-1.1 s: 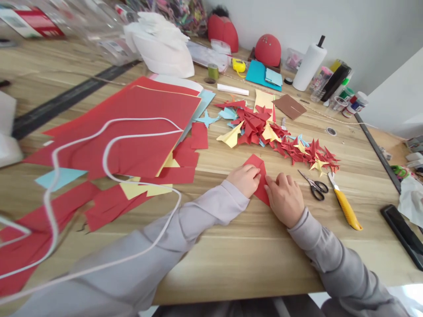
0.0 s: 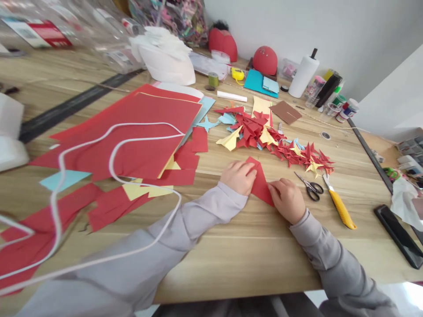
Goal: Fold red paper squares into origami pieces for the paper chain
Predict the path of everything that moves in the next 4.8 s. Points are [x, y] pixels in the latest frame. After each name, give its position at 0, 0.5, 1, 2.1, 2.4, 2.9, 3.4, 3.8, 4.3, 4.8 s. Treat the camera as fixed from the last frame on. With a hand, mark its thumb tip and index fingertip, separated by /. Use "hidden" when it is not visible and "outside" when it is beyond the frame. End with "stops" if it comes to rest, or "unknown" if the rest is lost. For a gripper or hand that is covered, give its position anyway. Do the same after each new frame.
red paper piece: [260, 182] [255, 181] [254, 183] [254, 174] [261, 167] [258, 171] [257, 173] [258, 176] [254, 180] [255, 180]
left hand: [255, 178]/[255, 174] [254, 180]/[246, 170] [250, 179]/[253, 164] [255, 174]/[247, 152] [258, 168]/[251, 159] [259, 170]/[256, 166] [257, 169]/[256, 166] [256, 169]/[255, 166] [255, 171]/[255, 166] [248, 161]/[253, 167]
right hand: [270, 187]/[269, 191] [266, 187]/[266, 181] [258, 170]/[259, 167] [257, 165]/[261, 168] [272, 166]/[272, 165] [269, 170]/[266, 170] [269, 172]/[267, 168] [269, 173]/[267, 170] [269, 173]/[267, 169] [271, 175]/[269, 172]

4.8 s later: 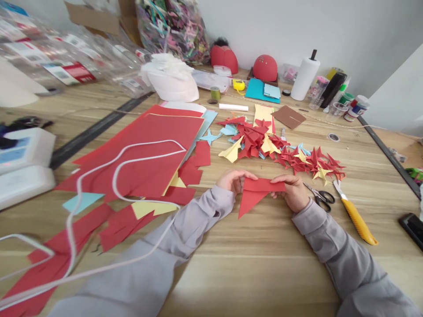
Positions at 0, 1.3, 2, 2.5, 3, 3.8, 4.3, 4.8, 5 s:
red paper piece: [258, 191] [257, 205] [271, 168] [272, 172] [268, 173] [265, 174] [266, 173] [264, 176] [264, 176]
left hand: [250, 173]/[256, 178] [263, 197]/[262, 171] [263, 189]/[255, 162] [265, 187]/[262, 174] [265, 181]/[261, 181] [265, 180]/[256, 170] [262, 177]/[259, 174] [266, 190]/[257, 166] [265, 189]/[257, 169]
right hand: [274, 186]/[272, 182] [261, 196]/[264, 199] [271, 181]/[269, 178] [267, 185]/[267, 182] [268, 183]/[268, 182] [272, 176]/[272, 165] [274, 175]/[273, 163] [270, 179]/[270, 164] [269, 180]/[269, 164]

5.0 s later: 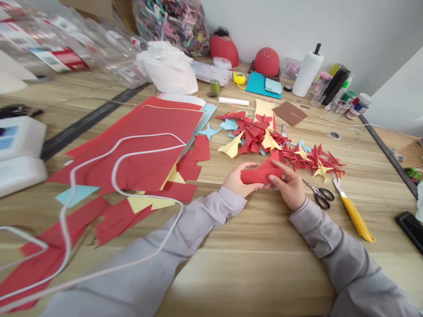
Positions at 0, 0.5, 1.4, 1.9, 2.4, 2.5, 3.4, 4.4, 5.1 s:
red paper piece: [264, 173] [264, 171] [263, 172] [264, 167] [268, 172] [268, 172] [266, 167] stops
left hand: [265, 185]/[257, 165] [266, 182]/[258, 167] [267, 182]/[256, 169] [265, 176]/[253, 166] [267, 185]/[260, 169] [267, 186]/[260, 169] [264, 175]/[256, 170] [260, 172]/[250, 161] [260, 170]/[251, 157]
right hand: [269, 177]/[270, 161] [266, 182]/[271, 159] [265, 183]/[271, 159] [270, 176]/[278, 156] [264, 184]/[270, 168] [263, 185]/[270, 168] [269, 176]/[276, 167] [278, 169]/[280, 168] [278, 169]/[280, 168]

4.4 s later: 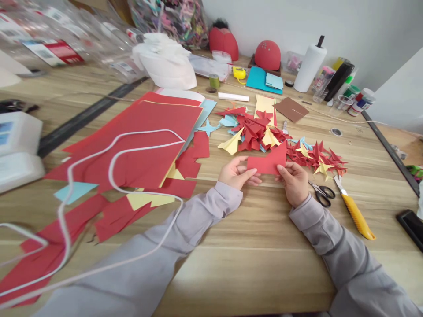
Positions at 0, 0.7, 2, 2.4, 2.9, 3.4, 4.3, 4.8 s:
left hand: [261, 169]/[251, 158] [260, 167]/[252, 154] [261, 168]/[252, 157] [261, 170]/[251, 159] [264, 176]/[253, 157] [266, 182]/[260, 162] [268, 179]/[259, 164] [267, 186]/[267, 182]
right hand: [279, 166]/[281, 166] [278, 166]/[280, 166] [275, 169]/[276, 167] [277, 167]/[280, 169] [278, 166]/[277, 175] [264, 179]/[264, 181] [264, 180]/[267, 181] [273, 169]/[273, 183]

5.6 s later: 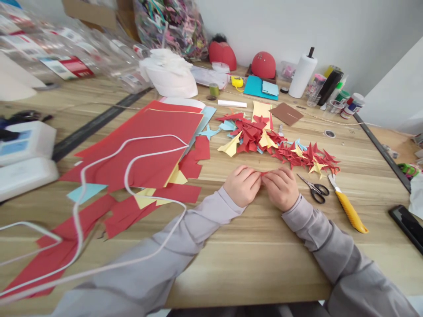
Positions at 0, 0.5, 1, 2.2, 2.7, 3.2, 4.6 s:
red paper piece: [262, 175] [262, 173] [261, 169] [258, 176] [260, 171] [256, 170] [266, 163]
left hand: [260, 181]/[262, 182] [257, 180]/[263, 179] [248, 171]/[255, 169] [257, 181]/[259, 181] [254, 180]/[256, 183] [249, 177]/[252, 180] [239, 167]/[243, 166]
right hand: [266, 182]/[258, 180] [270, 178]/[262, 179] [274, 175]/[268, 175] [263, 183]/[258, 183] [264, 182]/[262, 183] [274, 176]/[271, 178] [278, 173]/[273, 173]

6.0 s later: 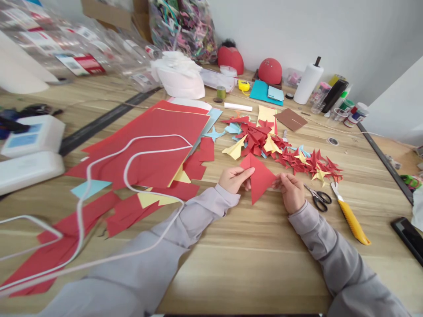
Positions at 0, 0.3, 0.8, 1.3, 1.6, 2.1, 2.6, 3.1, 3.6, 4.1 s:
yellow utility knife: [350, 217] [350, 217] [350, 217] [345, 209] [355, 215] [293, 192] stops
left hand: [257, 169]/[251, 183] [255, 167]/[249, 171] [252, 172]/[252, 169] [263, 191]/[258, 177] [264, 191]/[259, 178] [263, 190]/[261, 181] [262, 185]/[261, 178] [264, 185]/[271, 175] unknown
right hand: [281, 174]/[275, 179] [273, 179]/[273, 177] [276, 186]/[268, 187] [338, 204]/[340, 194] [350, 215]/[351, 205] [298, 187]/[288, 181] [285, 196]/[285, 189] [288, 194]/[284, 185] [290, 194]/[285, 186] [292, 195]/[287, 187]

